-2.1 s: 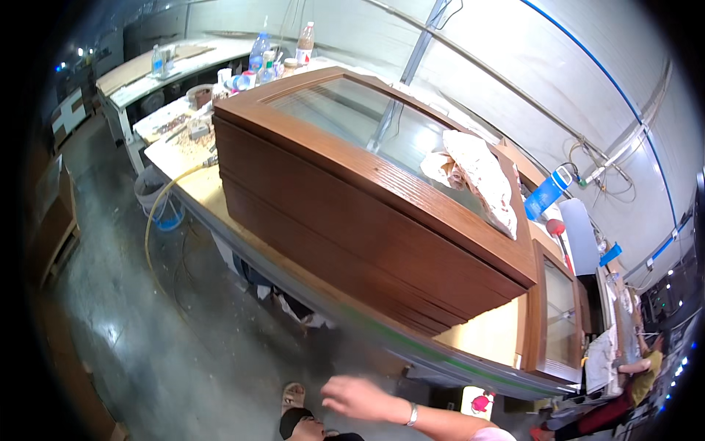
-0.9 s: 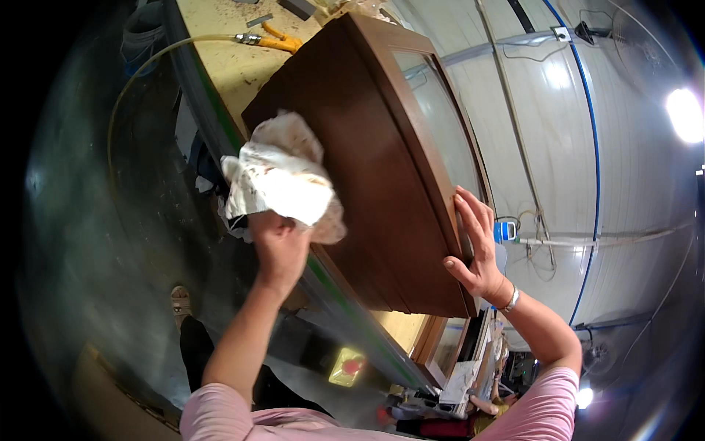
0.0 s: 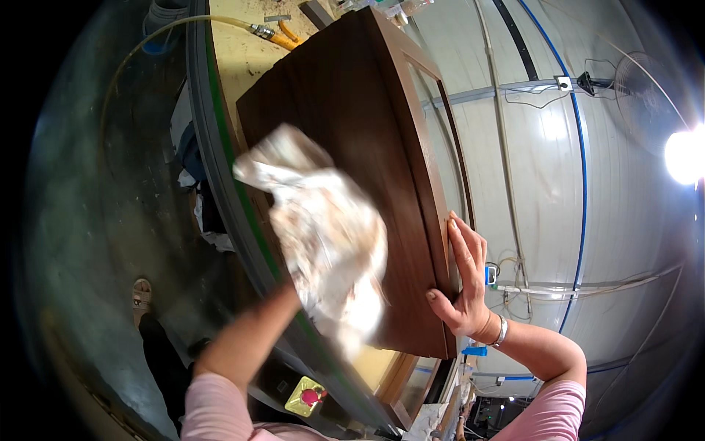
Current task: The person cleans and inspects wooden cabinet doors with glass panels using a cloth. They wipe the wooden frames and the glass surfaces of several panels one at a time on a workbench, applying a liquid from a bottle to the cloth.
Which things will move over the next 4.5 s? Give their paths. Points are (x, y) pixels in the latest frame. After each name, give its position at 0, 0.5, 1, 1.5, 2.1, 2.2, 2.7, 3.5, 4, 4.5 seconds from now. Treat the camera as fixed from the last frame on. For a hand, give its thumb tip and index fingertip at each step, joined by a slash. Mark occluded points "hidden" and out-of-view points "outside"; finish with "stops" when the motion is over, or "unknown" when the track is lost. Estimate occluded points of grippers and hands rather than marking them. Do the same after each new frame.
stained white cloth: (325, 237) (261, 139) (281, 129) (271, 159) (305, 231) (344, 172) (347, 176) (339, 185) (355, 125) (352, 113)
left hand: (338, 218)/(330, 189) (338, 192)/(317, 152) (342, 196)/(325, 173) (328, 215)/(336, 208) (399, 256)/(422, 244) (468, 219)/(481, 199) (421, 251)/(449, 210) (409, 251)/(435, 217) (395, 135)/(415, 134) (391, 96)/(358, 101)
right hand: (431, 293)/(450, 223) (431, 296)/(451, 223) (431, 297)/(452, 226) (425, 289)/(450, 221) (418, 292)/(443, 233) (411, 279)/(438, 218) (406, 290)/(427, 247) (418, 295)/(444, 244) (386, 285)/(426, 241) (436, 314)/(449, 322)

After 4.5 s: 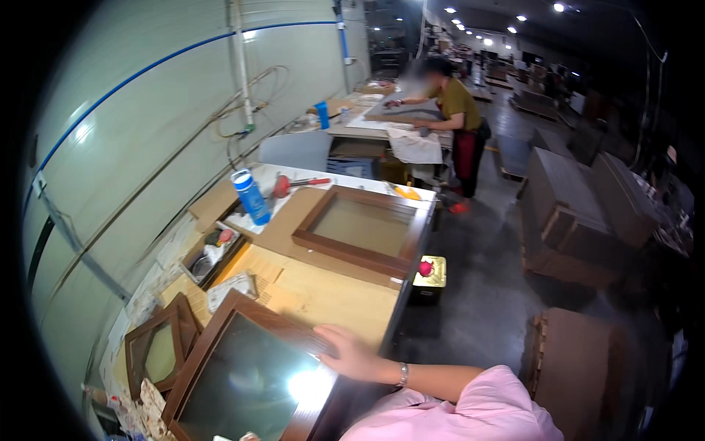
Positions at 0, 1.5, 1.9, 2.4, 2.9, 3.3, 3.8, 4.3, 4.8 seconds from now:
stained white cloth: (237, 438) outside (212, 352) (179, 353) (154, 399) (183, 365) (181, 377) (187, 388) (179, 396)
left hand: outside outside (224, 362)/(214, 343) (203, 341)/(207, 335) (167, 417)/(166, 409) (193, 406)/(193, 396) (195, 379)/(177, 371) (193, 384)/(184, 379) (183, 386)/(178, 380)

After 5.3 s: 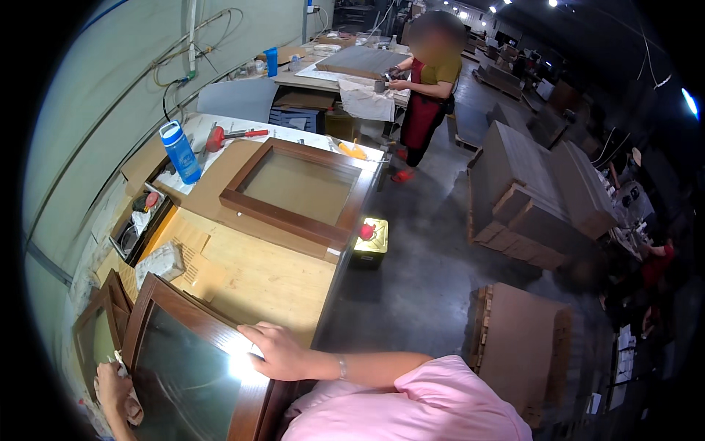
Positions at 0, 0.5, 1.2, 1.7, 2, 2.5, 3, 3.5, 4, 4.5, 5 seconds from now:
stained white cloth: (126, 391) (125, 360) (168, 302) (173, 380) (141, 376) (153, 413) (158, 369) (154, 365) (242, 383) (251, 384) (256, 388)
left hand: (125, 379)/(119, 371) (126, 357)/(119, 337) (183, 340)/(190, 324) (143, 387)/(150, 363) (117, 419)/(115, 404) (133, 435)/(119, 419) outside (152, 421)/(146, 416) outside outside (328, 436)/(319, 432)
right hand: (252, 353)/(241, 324) (258, 349)/(249, 324) (259, 354)/(248, 327) (196, 337)/(186, 329) (165, 294)/(175, 301) (152, 400)/(122, 384) (113, 332)/(113, 333) (117, 291)/(117, 292) (347, 335)/(316, 328) (323, 357)/(302, 334) (297, 338)/(299, 335)

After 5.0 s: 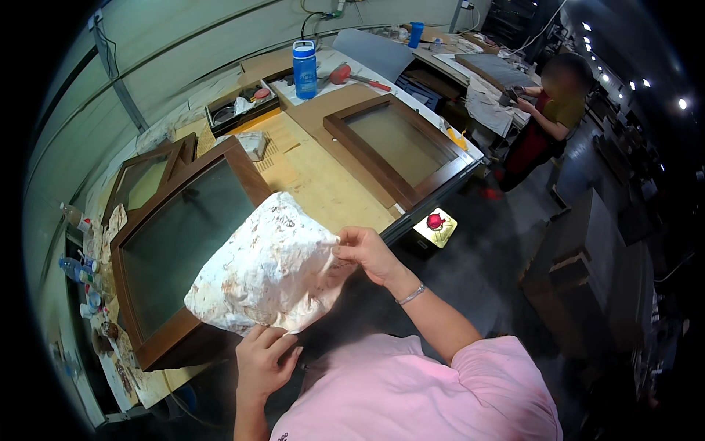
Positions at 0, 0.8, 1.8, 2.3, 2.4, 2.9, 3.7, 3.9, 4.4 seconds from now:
stained white cloth: (270, 270) (414, 300) (397, 301) (404, 305) (401, 298) (398, 311) (389, 324) (392, 323) (298, 344)
left hand: (298, 350)/(294, 341) (406, 319)/(403, 306) (375, 286)/(371, 296) (380, 285)/(382, 278) (384, 297)/(388, 290) (395, 321)/(390, 312) (386, 329)/(383, 321) (384, 329)/(384, 321) (289, 349)/(284, 331)
right hand: (334, 250)/(337, 249) (410, 287)/(416, 283) (427, 262)/(426, 254) (396, 284)/(394, 286) (393, 279)/(393, 284) (388, 292)/(390, 296) (385, 315)/(386, 308) (388, 313)/(390, 310) (323, 295)/(323, 298)

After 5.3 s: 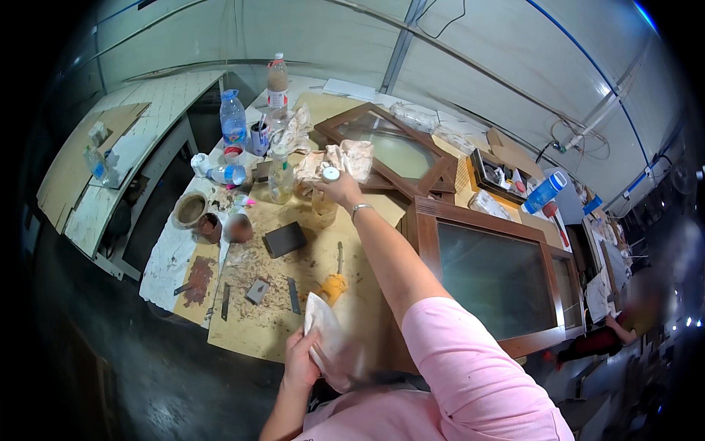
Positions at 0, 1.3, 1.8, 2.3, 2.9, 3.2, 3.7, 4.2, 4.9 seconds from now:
stained white cloth: (331, 342) (328, 309) (319, 314) (329, 323) (512, 230) (521, 261) (534, 261) (488, 212) (533, 248)
wooden cabinet door with glass panel: (493, 276) (493, 276) (493, 276) (493, 276) (493, 276) (496, 288) (499, 289) (500, 289) (494, 287)
plastic bottle of yellowish liquid: (324, 203) (371, 205) (325, 199) (339, 205) stops
left hand: (315, 329)/(321, 318) (316, 275)/(319, 254) (307, 292)/(311, 272) (318, 306)/(322, 285) (519, 222)/(524, 198) (531, 295)/(545, 290) (534, 300)/(543, 298) (516, 215)/(512, 213) (534, 281)/(547, 280)
right hand: (316, 186)/(330, 178) (327, 243)/(335, 233) (315, 203)/(323, 195) (351, 201)/(360, 186) (547, 321)/(547, 316) (538, 326)/(540, 313) (540, 328)/(544, 314) (539, 329)/(543, 315) (531, 331)/(535, 319)

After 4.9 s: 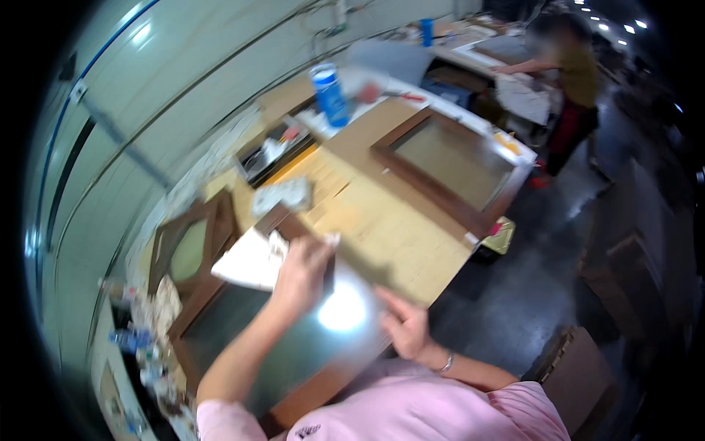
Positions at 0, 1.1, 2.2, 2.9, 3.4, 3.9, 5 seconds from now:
stained white cloth: (259, 259) (168, 345) (181, 318) outside (331, 399) (318, 419) outside
wooden cabinet door with glass panel: (281, 325) (265, 342) (265, 340) (261, 345) (259, 350) (262, 341) (259, 342)
left hand: (316, 267)/(331, 246) (181, 349)/(174, 334) (188, 342)/(197, 328) outside/(215, 439) (356, 412)/(346, 383) (307, 437)/(293, 410) outside
right hand: (378, 317)/(376, 293) (380, 313)/(372, 292) (383, 310)/(375, 288) (394, 298)/(383, 278) (387, 299)/(376, 281) (388, 309)/(371, 284) (397, 285)/(378, 266)

